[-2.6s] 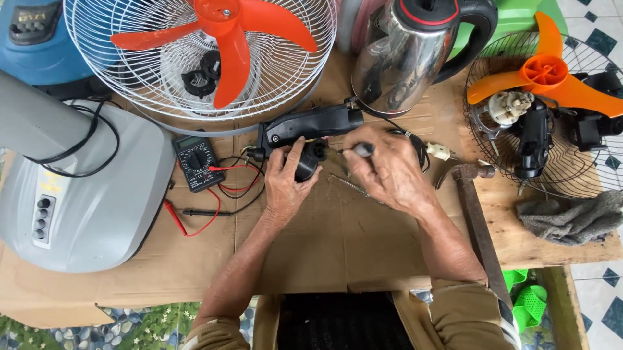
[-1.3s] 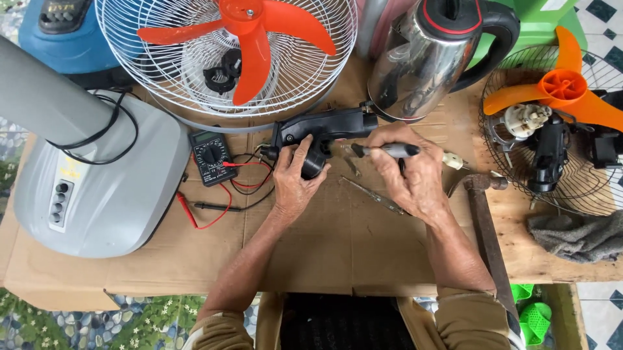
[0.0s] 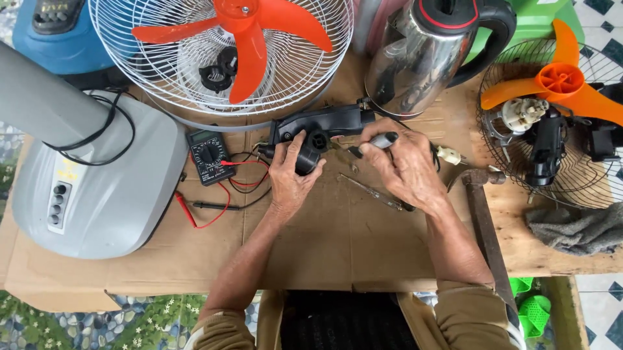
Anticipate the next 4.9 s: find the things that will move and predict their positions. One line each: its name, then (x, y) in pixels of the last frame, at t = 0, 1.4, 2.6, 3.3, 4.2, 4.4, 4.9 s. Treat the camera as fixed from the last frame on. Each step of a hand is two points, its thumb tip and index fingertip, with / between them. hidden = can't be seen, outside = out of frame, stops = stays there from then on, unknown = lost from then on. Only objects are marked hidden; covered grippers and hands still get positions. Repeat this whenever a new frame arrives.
right hand: (366, 149)/(361, 146) (371, 137)/(368, 138) (368, 140)/(362, 137) (368, 135)/(364, 139) (371, 136)/(366, 137) (377, 136)/(372, 136) (363, 146)/(355, 143)

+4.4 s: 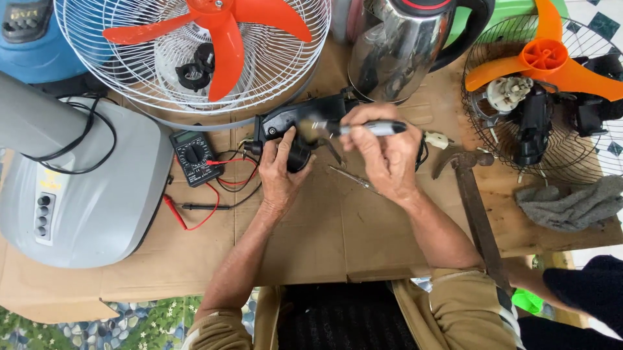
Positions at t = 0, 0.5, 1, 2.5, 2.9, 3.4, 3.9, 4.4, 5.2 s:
black plastic fan swivel joint: (298, 153) (301, 148) (302, 150) (306, 152) (311, 153) (307, 154) (307, 155) (308, 156) (314, 163)
small paintbrush with gray and black handle: (349, 128) (344, 141) (358, 126) (355, 130) (362, 133) (378, 152) (352, 175) (343, 206) (395, 184)
left hand: (313, 155)/(293, 128) (313, 155)/(294, 128) (312, 156)/(293, 129) (316, 157)/(299, 132) (317, 159)/(302, 134) (315, 159)/(300, 134) (316, 159)/(299, 135) (312, 165)/(298, 139) (321, 168)/(308, 146)
right hand: (355, 125)/(350, 126) (342, 136)/(334, 134) (361, 121)/(356, 121) (354, 121)/(350, 120) (360, 125)/(358, 123) (373, 155)/(371, 151) (351, 194)/(349, 190) (346, 221)/(348, 217) (396, 187)/(397, 191)

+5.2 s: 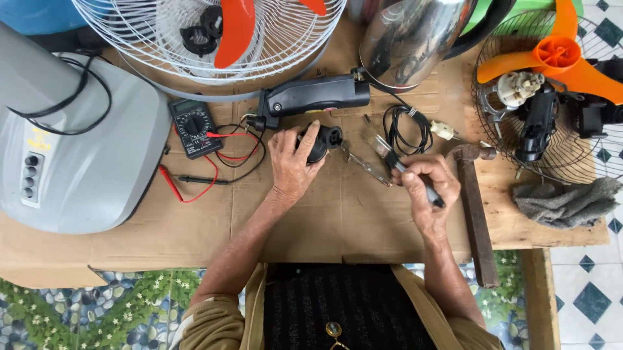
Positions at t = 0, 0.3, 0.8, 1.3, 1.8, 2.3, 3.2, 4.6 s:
small paintbrush with gray and black handle: (401, 168) (382, 177) (394, 178) (395, 176) (385, 185) (386, 192) (386, 191) (497, 147)
left hand: (326, 148)/(316, 123) (326, 150)/(319, 127) (325, 155)/(327, 135) (326, 152)/(305, 121) (334, 162)/(319, 134) (333, 163)/(318, 137) (331, 162)/(296, 132) (330, 163)/(294, 126)
right hand: (402, 171)/(403, 175) (386, 179)/(387, 183) (389, 183)/(390, 185) (393, 178)/(393, 183) (385, 190)/(387, 194) (385, 196)/(388, 200) (382, 199)/(384, 200) (476, 161)/(484, 159)

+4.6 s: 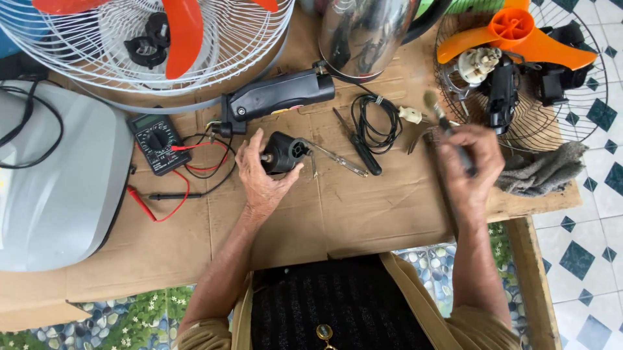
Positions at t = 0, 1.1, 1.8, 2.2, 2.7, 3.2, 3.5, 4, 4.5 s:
black plastic fan swivel joint: (283, 154) (279, 152) (271, 155) stops
small paintbrush with gray and black handle: (449, 132) (388, 150) stops
clear-handled tester screwdriver: (337, 157) (337, 157) (371, 143) (341, 164) (342, 165) (340, 162) (344, 162) (328, 168) (332, 169)
left hand: (301, 163)/(258, 131) (297, 163)/(255, 129) (292, 166)/(238, 131) (288, 165)/(233, 131) (288, 165)/(233, 131) (289, 163)/(235, 129) (289, 163)/(238, 130) (289, 163)/(245, 130) (287, 164)/(243, 128)
right hand: (443, 144)/(449, 142) (374, 189)/(376, 168) (382, 152)/(390, 141) (361, 170)/(367, 157) (361, 171)/(365, 161) (360, 167)/(366, 158) (367, 168)/(373, 158) (341, 180)/(336, 174) (341, 178)/(343, 165)

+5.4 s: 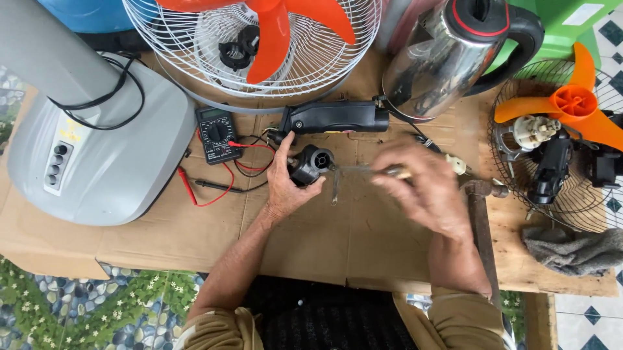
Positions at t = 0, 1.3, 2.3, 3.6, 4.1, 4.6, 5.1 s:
clear-handled tester screwdriver: (376, 171) (333, 174) (354, 163) (331, 171) (336, 165) (350, 163) (351, 161)
right hand: (377, 177)/(376, 164) (331, 175)/(320, 166) (359, 170)/(358, 155) (328, 180)/(323, 165) (332, 173)/(330, 160) (356, 164)/(358, 154) (357, 161)/(359, 153)

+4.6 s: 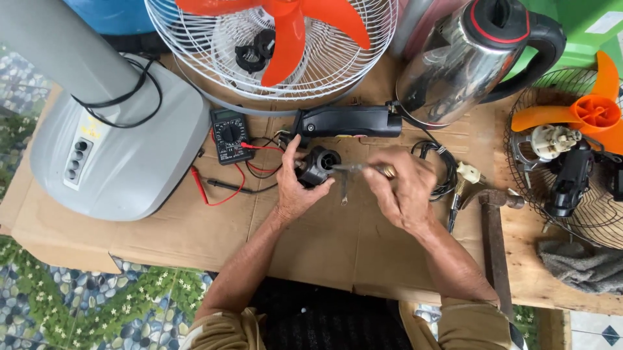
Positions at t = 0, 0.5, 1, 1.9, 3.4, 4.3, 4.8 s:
black plastic fan swivel joint: (319, 166) (320, 168) (319, 167) (321, 168) (319, 167) (324, 146) (325, 151)
clear-handled tester screwdriver: (362, 168) (363, 167) (371, 168) (370, 174) (376, 170) (409, 159) (392, 174)
left hand: (331, 178)/(293, 134) (332, 180)/(295, 136) (332, 180)/(295, 135) (333, 181)/(297, 136) (331, 179)/(294, 135) (342, 154)/(313, 123) (343, 161)/(316, 130)
right hand: (368, 170)/(370, 160) (369, 166)/(371, 159) (384, 169)/(385, 162) (376, 170)/(377, 165) (387, 166)/(389, 164) (421, 171)/(419, 157) (404, 178)/(398, 173)

